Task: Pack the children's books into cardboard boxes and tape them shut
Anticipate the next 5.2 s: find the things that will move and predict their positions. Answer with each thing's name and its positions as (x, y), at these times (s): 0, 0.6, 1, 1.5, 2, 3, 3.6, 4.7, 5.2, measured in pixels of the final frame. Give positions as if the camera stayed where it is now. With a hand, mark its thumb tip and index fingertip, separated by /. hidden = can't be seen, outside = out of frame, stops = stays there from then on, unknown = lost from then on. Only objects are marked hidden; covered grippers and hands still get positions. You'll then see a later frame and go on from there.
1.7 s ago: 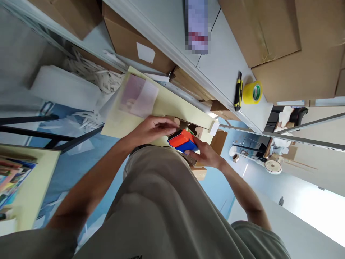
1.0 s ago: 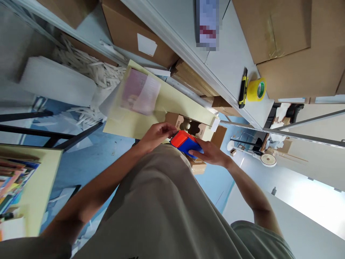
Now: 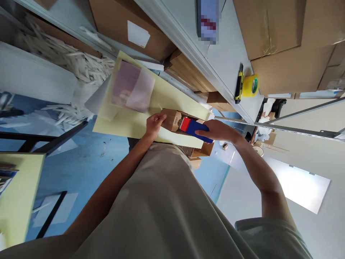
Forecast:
orange and blue tape dispenser: (196, 129) (195, 129) (194, 128) (196, 129) (198, 129) (208, 129) (223, 133) (221, 135) (220, 137)
small brown cardboard box: (181, 121) (180, 121) (179, 121) (184, 121) (188, 119) (189, 123) (197, 126) (198, 130) (197, 129)
left hand: (168, 113)/(165, 115) (171, 114)/(167, 115) (182, 132)/(175, 118) (188, 134)/(181, 115) (192, 133)/(191, 107) (185, 127)/(188, 120) (190, 128)/(187, 117) stops
right hand: (191, 133)/(204, 136) (191, 133)/(202, 135) (190, 132)/(201, 135) (195, 132)/(205, 136) (196, 132)/(206, 135) (202, 135)/(212, 135) (222, 136)/(224, 138) (220, 138)/(220, 139) (221, 140)/(221, 142)

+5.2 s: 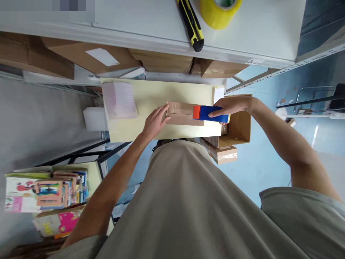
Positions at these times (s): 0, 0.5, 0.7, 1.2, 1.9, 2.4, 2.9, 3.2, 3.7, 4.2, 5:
orange and blue tape dispenser: (210, 114) (221, 116) (220, 115) (216, 114) (216, 114) (233, 115) (222, 114) (214, 109) outside outside outside
small brown cardboard box: (184, 114) (187, 115) (187, 114) (184, 115) (185, 113) (185, 113) (186, 113) (174, 116) stops
left hand: (169, 116)/(169, 105) (174, 118)/(172, 107) (174, 118)/(172, 107) (172, 119)/(172, 110) (201, 125)/(198, 107) (201, 126)/(198, 107) (197, 126)/(199, 107) (187, 127)/(189, 108) (157, 53)/outside (148, 111)/(147, 108) (153, 112)/(154, 123)
right hand: (207, 118)/(220, 119) (219, 120)/(225, 120) (218, 120)/(225, 120) (216, 118)/(221, 118) (215, 118)/(220, 119) (232, 118)/(240, 119) (212, 121)/(211, 120) (212, 114)/(214, 114) (146, 24)/outside (191, 99)/(198, 87) (192, 113)/(190, 110)

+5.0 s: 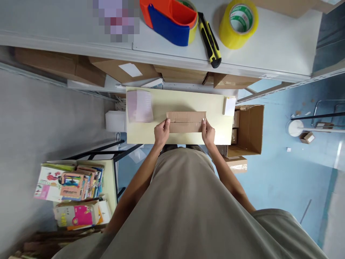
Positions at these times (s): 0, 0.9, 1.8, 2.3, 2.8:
small brown cardboard box: (186, 122) (184, 111) (186, 114) stops
right hand: (204, 120)/(201, 118) (207, 109)/(201, 111) (202, 112)/(203, 118) (205, 110)/(206, 110) (198, 116)/(202, 113)

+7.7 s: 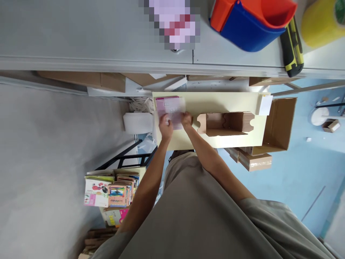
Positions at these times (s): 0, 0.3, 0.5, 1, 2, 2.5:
pink children's books bundle: (171, 112) (168, 110) (165, 108) (235, 135) (229, 123) (233, 122)
left hand: (170, 120)/(170, 114) (163, 118)/(161, 113) (166, 114)/(161, 110) (229, 134)/(233, 125) (231, 117)/(228, 113) (235, 116)/(235, 112)

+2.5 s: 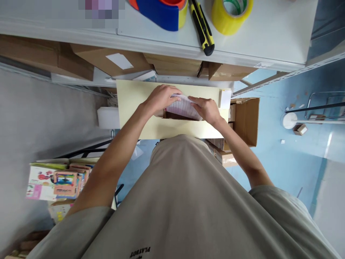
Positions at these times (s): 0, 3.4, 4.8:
left hand: (181, 99)/(183, 97) (159, 115)/(159, 114) (178, 124)/(170, 112)
right hand: (193, 104)/(188, 97) (200, 113)/(197, 115) (187, 127)/(190, 114)

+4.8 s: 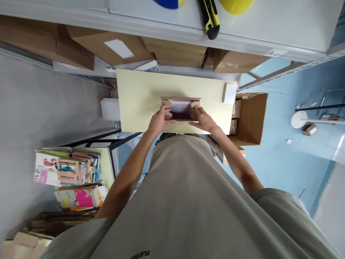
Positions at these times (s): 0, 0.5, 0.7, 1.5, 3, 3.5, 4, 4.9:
orange and blue tape dispenser: (169, 3) (169, 3) (169, 3) (169, 3) outside (176, 90) (188, 94) (201, 108)
left hand: (178, 118)/(170, 105) (176, 114)/(168, 97) (176, 108)/(169, 98) (169, 110)/(171, 111) outside (169, 107)/(167, 106) (172, 122)/(168, 109) (174, 120)/(170, 109)
right hand: (188, 121)/(191, 108) (192, 118)/(198, 100) (194, 113)/(198, 99) (197, 112)/(193, 112) outside (164, 99)/(169, 93) (179, 103)/(187, 97) (196, 116)/(201, 108)

